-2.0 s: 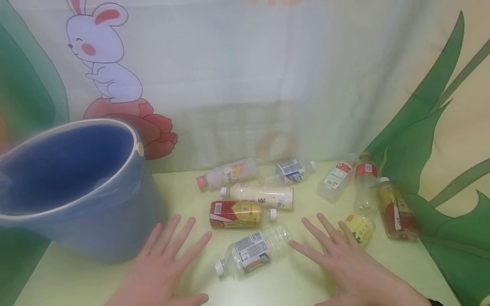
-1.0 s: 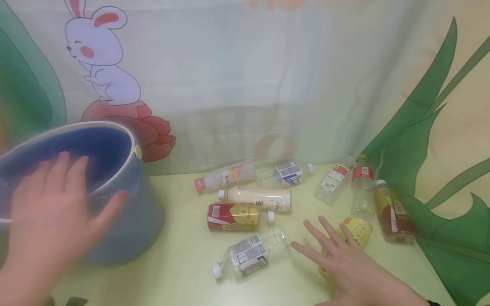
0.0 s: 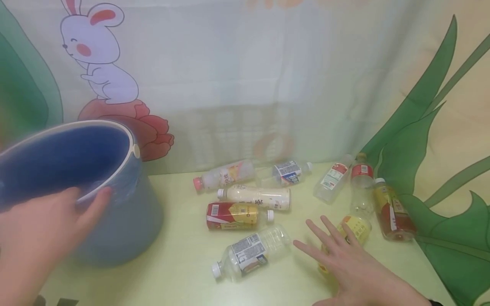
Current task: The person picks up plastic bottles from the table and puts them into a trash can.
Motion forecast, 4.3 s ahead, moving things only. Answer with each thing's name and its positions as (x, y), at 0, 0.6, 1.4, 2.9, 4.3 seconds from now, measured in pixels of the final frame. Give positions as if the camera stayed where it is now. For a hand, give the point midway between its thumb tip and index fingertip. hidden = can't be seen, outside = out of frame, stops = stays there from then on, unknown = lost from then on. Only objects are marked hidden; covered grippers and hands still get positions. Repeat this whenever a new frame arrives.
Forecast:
blue bucket trash can: (83, 189) (85, 190) (116, 188) (153, 198) (147, 205)
yellow-label bottle with yellow cap: (352, 234) (352, 234) (352, 234) (352, 234) (325, 252)
left hand: (106, 200) (112, 201) (144, 206) (166, 227) (164, 228)
right hand: (290, 259) (292, 259) (294, 259) (317, 239) (310, 228)

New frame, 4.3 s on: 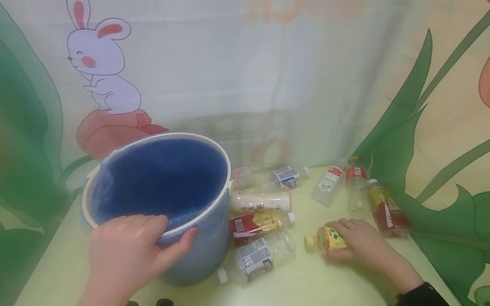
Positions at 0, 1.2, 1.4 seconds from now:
yellow-label bottle with yellow cap: (335, 241) (285, 138) (257, 127)
right hand: (311, 230) (268, 138) (245, 128)

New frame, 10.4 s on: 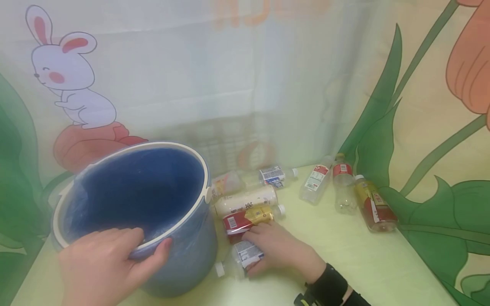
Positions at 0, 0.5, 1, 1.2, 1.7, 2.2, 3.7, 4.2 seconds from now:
clear bottle with grey label and white cap: (250, 254) (258, 248) (264, 244) (267, 237) (276, 222) (279, 215) (269, 160) (229, 142)
right hand: (241, 245) (248, 241) (252, 237) (254, 229) (264, 215) (264, 206) (253, 160) (221, 144)

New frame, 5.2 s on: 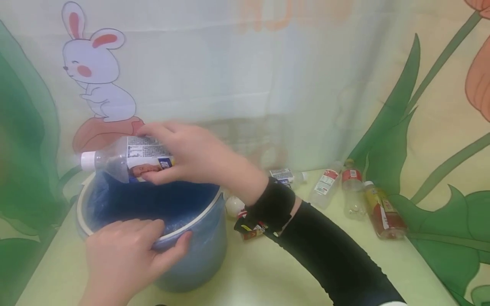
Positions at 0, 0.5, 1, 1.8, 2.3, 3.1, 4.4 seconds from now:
clear bottle with grey label and white cap: (142, 158) (143, 179) (156, 190) (166, 205) (168, 205) (182, 220) (182, 220)
right hand: (150, 157) (152, 173) (161, 185) (168, 200) (168, 202) (166, 200) (154, 177)

